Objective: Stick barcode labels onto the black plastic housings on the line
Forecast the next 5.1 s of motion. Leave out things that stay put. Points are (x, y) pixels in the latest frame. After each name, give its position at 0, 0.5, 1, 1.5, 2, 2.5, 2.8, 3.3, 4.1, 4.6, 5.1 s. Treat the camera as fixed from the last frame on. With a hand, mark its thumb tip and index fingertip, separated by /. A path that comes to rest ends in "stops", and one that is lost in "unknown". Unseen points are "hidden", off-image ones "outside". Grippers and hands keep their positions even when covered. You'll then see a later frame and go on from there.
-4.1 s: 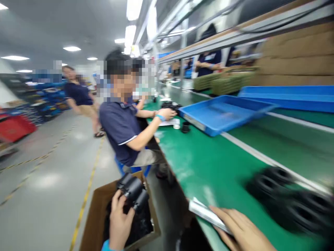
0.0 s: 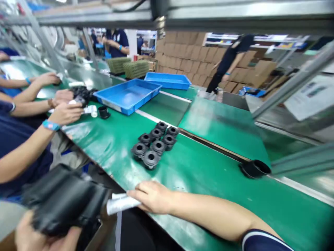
barcode label sheet: (123, 204) (161, 196) (195, 190) (202, 195) (203, 197) (209, 195) (210, 204) (207, 200) stops
bunch of black plastic housings: (106, 207) (200, 155) (195, 146) stops
right hand: (132, 205)/(129, 193) (170, 210)/(173, 213) (200, 199)/(193, 181) (210, 202)/(198, 183) (209, 189)/(207, 182) (217, 196)/(200, 177) (219, 198)/(203, 179) (215, 195)/(211, 180) (220, 196)/(213, 190) (221, 195)/(210, 193) (219, 189)/(215, 187)

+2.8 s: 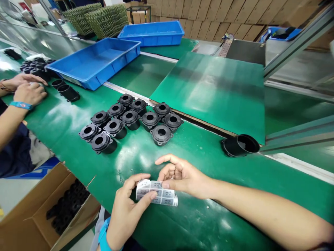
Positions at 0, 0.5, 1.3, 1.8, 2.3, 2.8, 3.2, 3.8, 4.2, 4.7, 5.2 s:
barcode label sheet: (157, 193) (151, 191) (147, 193) (147, 195) (146, 194) (143, 193) (149, 190) (149, 195) (152, 189) (152, 192) (153, 195)
left hand: (153, 189)/(147, 176) (152, 190)/(151, 194) (149, 190)/(152, 188) (151, 190)/(154, 187) (150, 188)/(153, 185) (148, 185)/(153, 184) (146, 184)/(151, 195) (150, 188)/(154, 186) (153, 189)/(156, 189) stops
right hand: (162, 191)/(156, 165) (162, 185)/(160, 168) (162, 189)/(158, 181) (162, 189)/(153, 184) (164, 181)/(159, 178) (164, 190)/(158, 189) (166, 201)/(156, 200) (155, 191)/(157, 165) (158, 189)/(159, 161) (157, 190)/(154, 165) (158, 190)/(155, 168)

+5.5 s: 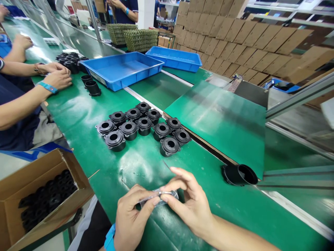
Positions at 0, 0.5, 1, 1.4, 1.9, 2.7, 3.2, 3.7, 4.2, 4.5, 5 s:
barcode label sheet: (158, 198) (153, 202) (157, 193) (159, 194) (159, 195) (166, 195) (167, 199) (167, 198) (160, 197) (159, 194) (146, 171)
small barcode label: hidden hidden hidden hidden hidden hidden hidden hidden hidden (165, 205) (188, 186)
small barcode label: hidden (166, 185) (160, 196) (172, 176) (175, 176) (180, 176) (175, 172) (172, 182) (169, 194) (170, 185) (229, 141)
small barcode label: (167, 165) (164, 168) (161, 171) (159, 173) (158, 174) (169, 170) (165, 174) (169, 172) (163, 185) (180, 172) (211, 149)
left hand: (157, 197)/(161, 197) (157, 196)/(159, 201) (158, 194)/(161, 196) (157, 195)/(161, 194) (159, 198)/(161, 199) (159, 198)/(160, 201) (159, 199)/(163, 200) (159, 202)/(165, 202) (159, 200)/(162, 201) (157, 197)/(152, 174) (167, 156)/(164, 141)
right hand: (165, 195)/(171, 170) (168, 193)/(170, 187) (169, 206)/(161, 204) (163, 197)/(177, 185) (167, 198)/(179, 177) (169, 198)/(188, 184) (168, 199)/(180, 177) (167, 205)/(175, 178) (173, 206)/(176, 203) (175, 208)/(187, 192) (213, 176)/(234, 148)

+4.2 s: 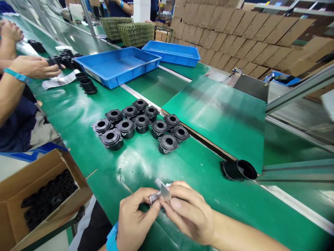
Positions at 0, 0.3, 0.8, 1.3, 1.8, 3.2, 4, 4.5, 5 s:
barcode label sheet: (157, 195) (158, 191) (144, 169) (131, 149) stops
black plastic housing: (168, 144) (168, 144) (168, 144) (169, 143) (172, 143) (171, 155) (177, 162) stops
small barcode label: hidden (162, 204) (184, 184) (209, 164) (219, 162) (217, 155) (192, 167) (184, 172) (185, 173)
small barcode label: (165, 192) (167, 183) (227, 137) (238, 131) (252, 127) (250, 113) (211, 128) (202, 134) (201, 135)
small barcode label: (159, 183) (177, 170) (209, 146) (221, 140) (231, 136) (226, 122) (200, 133) (194, 138) (194, 139)
left hand: (157, 198)/(160, 198) (155, 195)/(150, 172) (164, 153)/(162, 138) (166, 153)/(167, 142) (161, 140)/(166, 135) (162, 146)/(166, 144) (167, 155)/(162, 140) (164, 157)/(160, 142) (164, 156)/(160, 142)
right hand: (170, 204)/(172, 203) (173, 206)/(184, 191) (210, 173)/(232, 144) (220, 168)/(242, 141) (231, 162)/(256, 135) (227, 155)/(251, 122) (200, 166)/(216, 135) (188, 171)/(209, 141) (187, 171)/(211, 142)

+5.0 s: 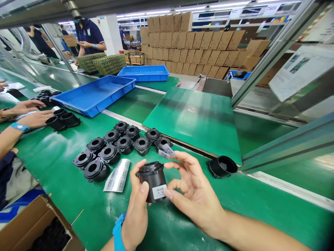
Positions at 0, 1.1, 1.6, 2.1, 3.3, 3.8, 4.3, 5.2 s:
black plastic housing: (153, 181) (153, 181) (151, 182) (160, 187) (206, 161) stops
black plastic housing: (162, 145) (162, 145) (162, 145) (162, 145) (169, 171) (164, 177) (172, 174) (156, 165)
small barcode label: (169, 150) (167, 152) (185, 147) (179, 143) (185, 123) (175, 131) (183, 126) (212, 124)
small barcode label: (164, 155) (163, 156) (174, 149) (170, 147) hidden (171, 138) (177, 133) (191, 132)
left hand: (145, 177)/(143, 162) (145, 182)/(143, 162) (140, 183)/(136, 164) (142, 184)/(143, 164) (155, 160)/(160, 157) (148, 161)/(161, 159) (163, 168)/(169, 162) (146, 159)/(153, 154)
right hand: (164, 188)/(176, 155) (163, 189)/(173, 156) (183, 190)/(190, 154) (177, 173)/(181, 150) (181, 177)/(187, 127) (178, 197)/(179, 135) (182, 179)/(187, 130) (187, 172)/(215, 132)

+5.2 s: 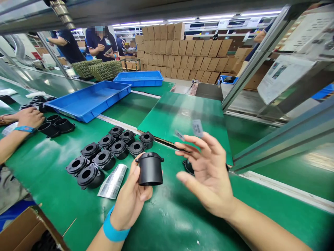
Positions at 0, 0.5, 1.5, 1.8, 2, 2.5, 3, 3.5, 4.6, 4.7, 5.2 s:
black plastic housing: (150, 169) (149, 172) (149, 175) (149, 175) (149, 175) (149, 175) (148, 175) (160, 182) (178, 166) stops
black plastic housing: (137, 149) (137, 149) (137, 149) (137, 149) (137, 149) (137, 149) (137, 149) (137, 149) (153, 176) (153, 177) (153, 182)
small barcode label: (197, 128) (173, 169) (156, 184) (155, 185) (155, 185) (156, 186) (158, 185) (169, 195) hidden hidden hidden
small barcode label: (179, 135) (180, 140) (165, 149) (164, 149) (164, 149) (164, 150) (170, 150) (166, 146) (158, 140) (157, 141) (154, 147)
left hand: (140, 163)/(147, 158) (140, 167)/(144, 158) (142, 173)/(140, 159) (143, 172)/(140, 159) (143, 172)/(141, 158) (144, 175)/(142, 158) (149, 176)/(140, 159) (151, 187)/(144, 168) (135, 164)/(145, 162) (135, 164)/(146, 163) (136, 164)/(148, 172)
right hand: (177, 174)/(200, 135) (181, 162)/(186, 143) (162, 182)/(170, 152) (161, 184)/(169, 153) (161, 183)/(170, 153) (161, 182)/(169, 153) (165, 183)/(176, 155) (175, 168)/(169, 152) (162, 193)/(162, 143) (162, 196)/(161, 144) (161, 211)/(157, 149)

